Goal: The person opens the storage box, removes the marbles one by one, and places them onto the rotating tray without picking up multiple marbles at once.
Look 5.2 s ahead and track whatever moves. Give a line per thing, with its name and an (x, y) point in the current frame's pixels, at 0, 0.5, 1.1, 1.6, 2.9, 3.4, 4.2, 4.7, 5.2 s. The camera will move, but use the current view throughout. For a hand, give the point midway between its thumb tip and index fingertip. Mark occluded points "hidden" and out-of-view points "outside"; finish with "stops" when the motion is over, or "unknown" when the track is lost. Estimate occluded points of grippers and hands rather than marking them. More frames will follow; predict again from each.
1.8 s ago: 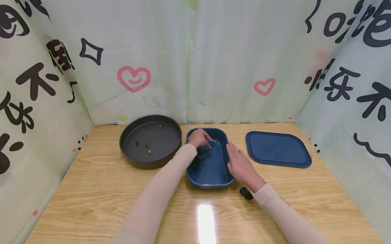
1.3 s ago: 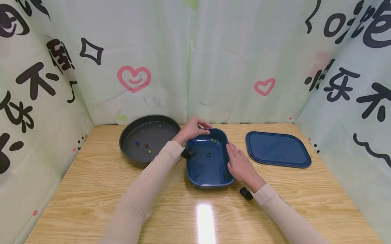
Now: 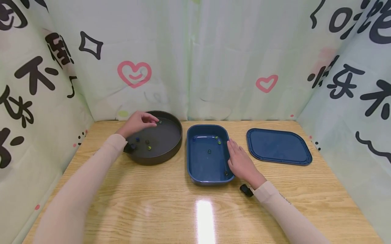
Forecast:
red glass marble: (147, 142) (147, 142) (147, 142) (147, 141) (154, 132) (163, 125) (182, 122) (201, 120) (217, 125)
left hand: (164, 123) (156, 132) (154, 137) (154, 141) (161, 132) (169, 125) (189, 122) (207, 121) (221, 124)

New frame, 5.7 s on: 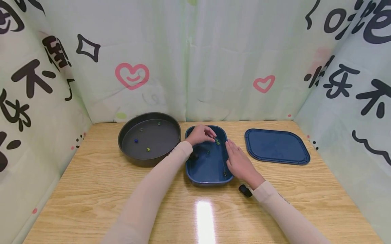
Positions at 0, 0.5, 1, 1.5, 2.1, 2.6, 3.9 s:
red glass marble: (215, 139) (213, 147) (212, 150) (217, 165) stops
left hand: (221, 138) (222, 147) (219, 150) (221, 148) (220, 139) (205, 135) (150, 118)

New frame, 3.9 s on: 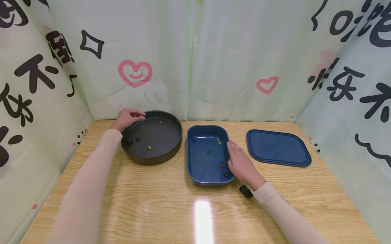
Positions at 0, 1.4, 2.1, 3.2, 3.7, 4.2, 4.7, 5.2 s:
clear glass marble: (142, 127) (142, 127) (144, 128) (155, 125) (166, 124) (183, 127) (196, 129) (208, 126)
left hand: (152, 116) (151, 126) (150, 128) (162, 124) (173, 124) (189, 128) (202, 129) (214, 125)

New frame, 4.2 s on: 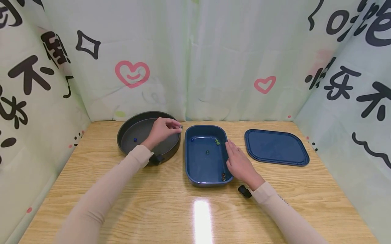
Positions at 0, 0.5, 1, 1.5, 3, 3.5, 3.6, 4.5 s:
clear glass marble: (181, 127) (195, 129) (206, 126) (214, 128) (211, 146) (211, 143) (211, 143) (213, 138)
left hand: (188, 128) (200, 129) (212, 126) (219, 128) (218, 144) (221, 131) (221, 128) (177, 113)

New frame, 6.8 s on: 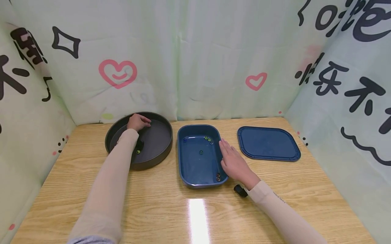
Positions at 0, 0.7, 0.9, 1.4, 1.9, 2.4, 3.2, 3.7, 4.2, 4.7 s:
green glass marble: (150, 124) (149, 121) (151, 117) (160, 112) (179, 117) (192, 122) (209, 135) (210, 145) (208, 152) (214, 164)
left hand: (157, 123) (155, 121) (158, 117) (167, 112) (185, 116) (198, 121) (213, 134) (213, 143) (212, 150) (212, 146)

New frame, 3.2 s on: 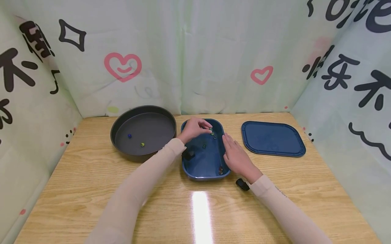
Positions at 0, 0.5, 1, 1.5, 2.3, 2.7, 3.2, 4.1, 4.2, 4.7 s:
green glass marble: (211, 129) (213, 138) (210, 145) (215, 157) stops
yellow glass marble: (142, 144) (142, 144) (142, 144) (142, 144) (142, 144) (142, 144) (142, 144) (144, 143) (144, 143) (146, 136)
left hand: (216, 129) (217, 138) (215, 145) (216, 141) (181, 125) (161, 127) (152, 135) (151, 143) (151, 143) (153, 137)

